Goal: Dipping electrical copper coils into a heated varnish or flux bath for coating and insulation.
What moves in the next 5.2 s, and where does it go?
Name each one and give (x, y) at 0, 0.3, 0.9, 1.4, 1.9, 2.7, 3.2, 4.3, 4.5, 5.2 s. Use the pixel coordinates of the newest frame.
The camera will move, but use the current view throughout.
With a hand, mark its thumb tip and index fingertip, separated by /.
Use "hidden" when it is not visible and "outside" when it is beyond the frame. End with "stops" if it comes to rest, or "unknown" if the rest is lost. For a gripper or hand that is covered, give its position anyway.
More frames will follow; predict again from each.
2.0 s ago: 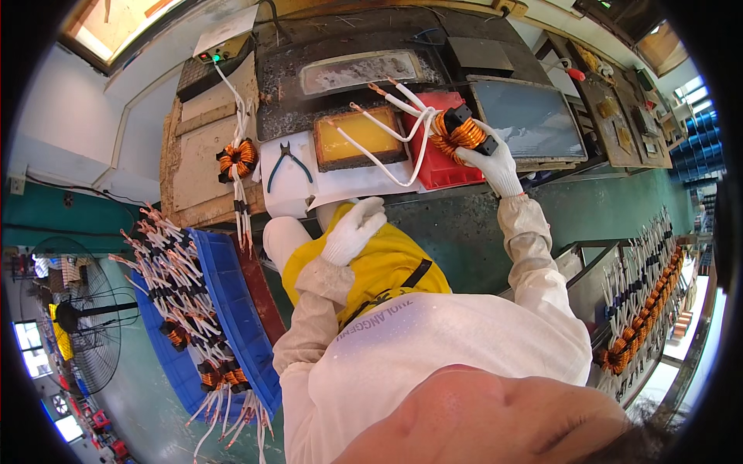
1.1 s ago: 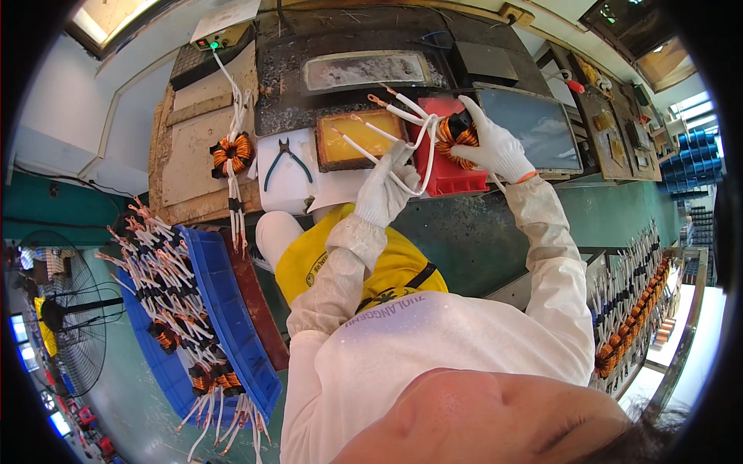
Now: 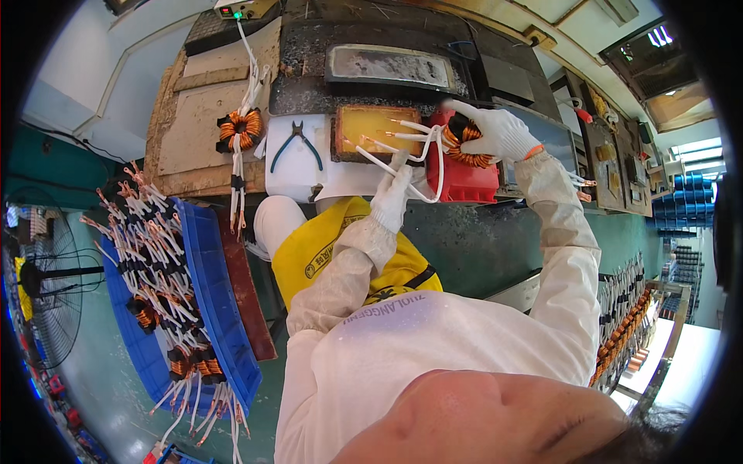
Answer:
copper toroidal coil with white leads: (462, 139) (462, 138) (466, 140) (472, 146) (473, 147) (475, 146) (472, 134) (458, 108) (459, 107) (456, 101)
left hand: (405, 169)/(404, 154) (404, 169)/(401, 152) (393, 160)/(407, 153) (391, 144)/(416, 142) (392, 147)/(415, 144) (389, 143)/(413, 141) (394, 113)/(416, 114) (398, 84)/(408, 81) stops
right hand: (468, 149)/(452, 105) (467, 148)/(450, 104) (472, 150)/(459, 104) (478, 155)/(481, 107) (476, 155)/(481, 109) (478, 153)/(489, 107) (472, 139)/(487, 103) (451, 100)/(463, 77) (449, 98)/(462, 70) (445, 92)/(458, 66)

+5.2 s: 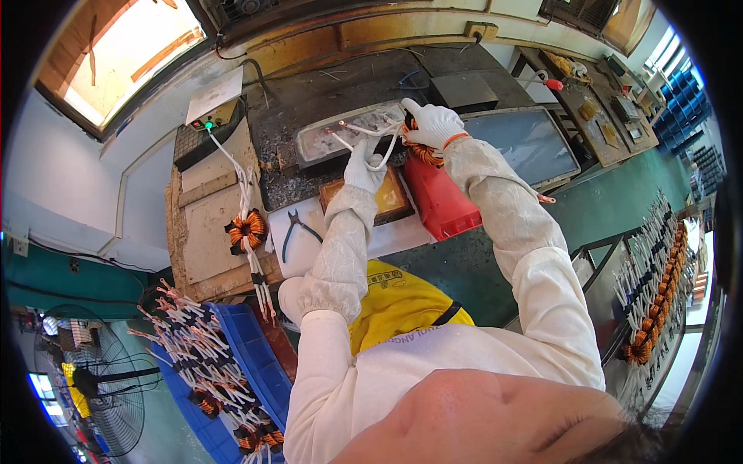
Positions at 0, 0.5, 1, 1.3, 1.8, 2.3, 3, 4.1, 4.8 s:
left hand: (362, 143)/(367, 137) (361, 143)/(365, 136) (362, 136)/(367, 130) (361, 136)/(366, 131) (362, 138)/(368, 131) (362, 141)/(369, 133) (353, 155)/(364, 154) (355, 160)/(366, 163) (354, 161)/(363, 163)

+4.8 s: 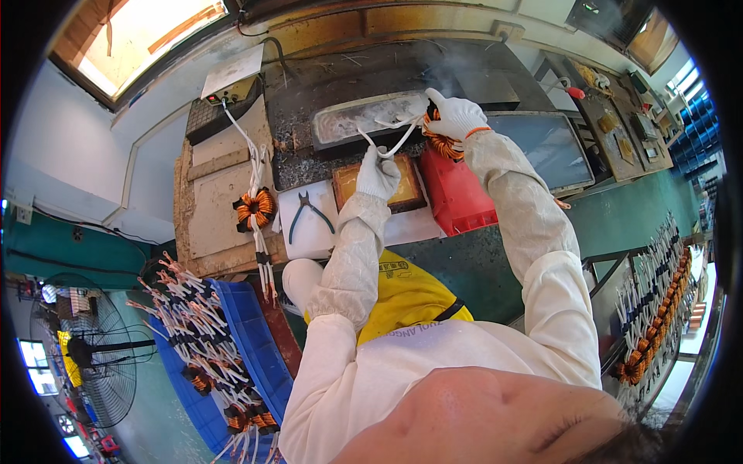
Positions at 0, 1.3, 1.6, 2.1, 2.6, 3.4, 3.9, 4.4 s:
copper toroidal coil with white leads: (442, 135) (469, 161) (480, 168) (483, 173) (481, 174) (487, 171) stops
left hand: (371, 147)/(380, 151) (394, 156)/(402, 153) (406, 151)/(413, 148) (400, 167)/(410, 165) (450, 229)/(457, 206) (458, 226)/(462, 202) stops
right hand: (431, 127)/(432, 97) (471, 172)/(483, 136) (475, 180)/(501, 156) (478, 186)/(505, 166) (476, 186)/(503, 167) (482, 177)/(511, 159) stops

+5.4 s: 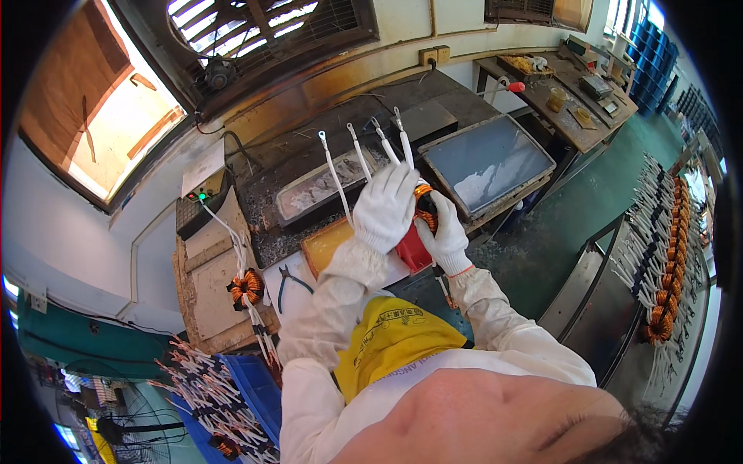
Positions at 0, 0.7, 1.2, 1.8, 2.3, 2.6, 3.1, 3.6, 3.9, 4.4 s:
left hand: (413, 201)/(413, 179) (393, 198)/(382, 164) (365, 188)/(352, 169) (395, 126)/(392, 116) (328, 196)/(320, 188) (340, 195)/(343, 186) (344, 122)/(342, 115) (325, 270)/(325, 262) (347, 320)/(350, 315) (419, 326)/(422, 319)

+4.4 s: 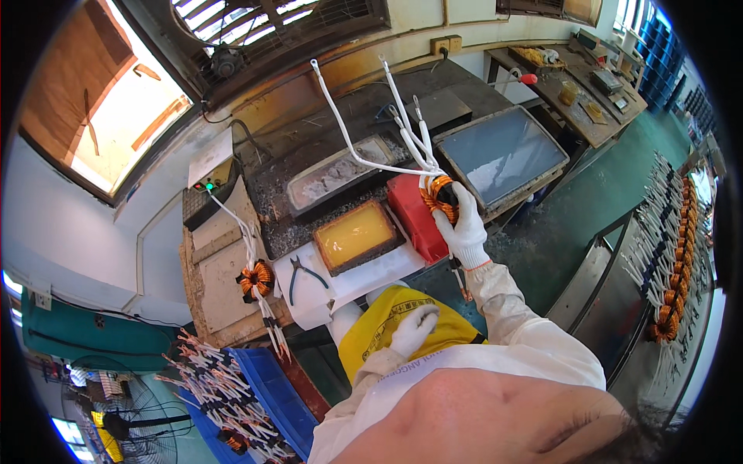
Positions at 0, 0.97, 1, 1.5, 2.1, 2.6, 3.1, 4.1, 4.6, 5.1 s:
copper toroidal coil with white leads: (440, 197) (438, 198) (439, 197) (451, 197) (448, 200) (428, 212) (295, 292) (236, 299) (240, 291) (234, 296)
left hand: (434, 317)/(437, 310) (466, 267)/(451, 262) (464, 266)/(447, 263) (460, 276)/(459, 284) (459, 274)/(452, 291) (447, 288)/(446, 307) (350, 347)/(353, 358) (279, 336)/(287, 345) (278, 344)/(258, 347) (287, 376)/(275, 375)
right hand: (441, 215)/(457, 185) (440, 215)/(455, 184) (441, 215)/(457, 184) (457, 205)/(478, 181) (451, 200)/(468, 176) (419, 218)/(428, 186) (286, 305)/(280, 273) (235, 307)/(232, 282) (295, 332)/(289, 325) (335, 356)/(329, 351)

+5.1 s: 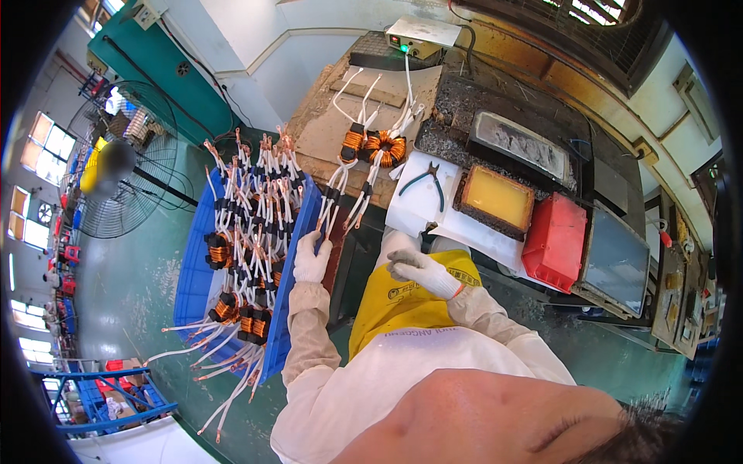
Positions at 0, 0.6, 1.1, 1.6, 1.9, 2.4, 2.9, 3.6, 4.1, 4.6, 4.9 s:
copper toroidal coil with white leads: (353, 143) (348, 136) (323, 150) stops
left hand: (328, 243)/(317, 233) (354, 152)/(347, 145) (328, 210)/(332, 204) (288, 260)/(291, 252) (268, 279)/(269, 272) (256, 322)/(250, 319) (268, 319)/(257, 314) (270, 322)/(259, 317) (272, 323)/(261, 318) (263, 321)/(257, 318) (256, 322)/(253, 319)
right hand: (398, 269)/(391, 258) (407, 279)/(401, 271) (411, 273)/(404, 266) (386, 279)/(377, 276) (367, 304)/(361, 296) (371, 296)/(365, 293) (373, 294)/(365, 293) (372, 291)/(366, 290) (344, 293)/(341, 294) (347, 294)/(342, 294) (357, 292)/(349, 292)

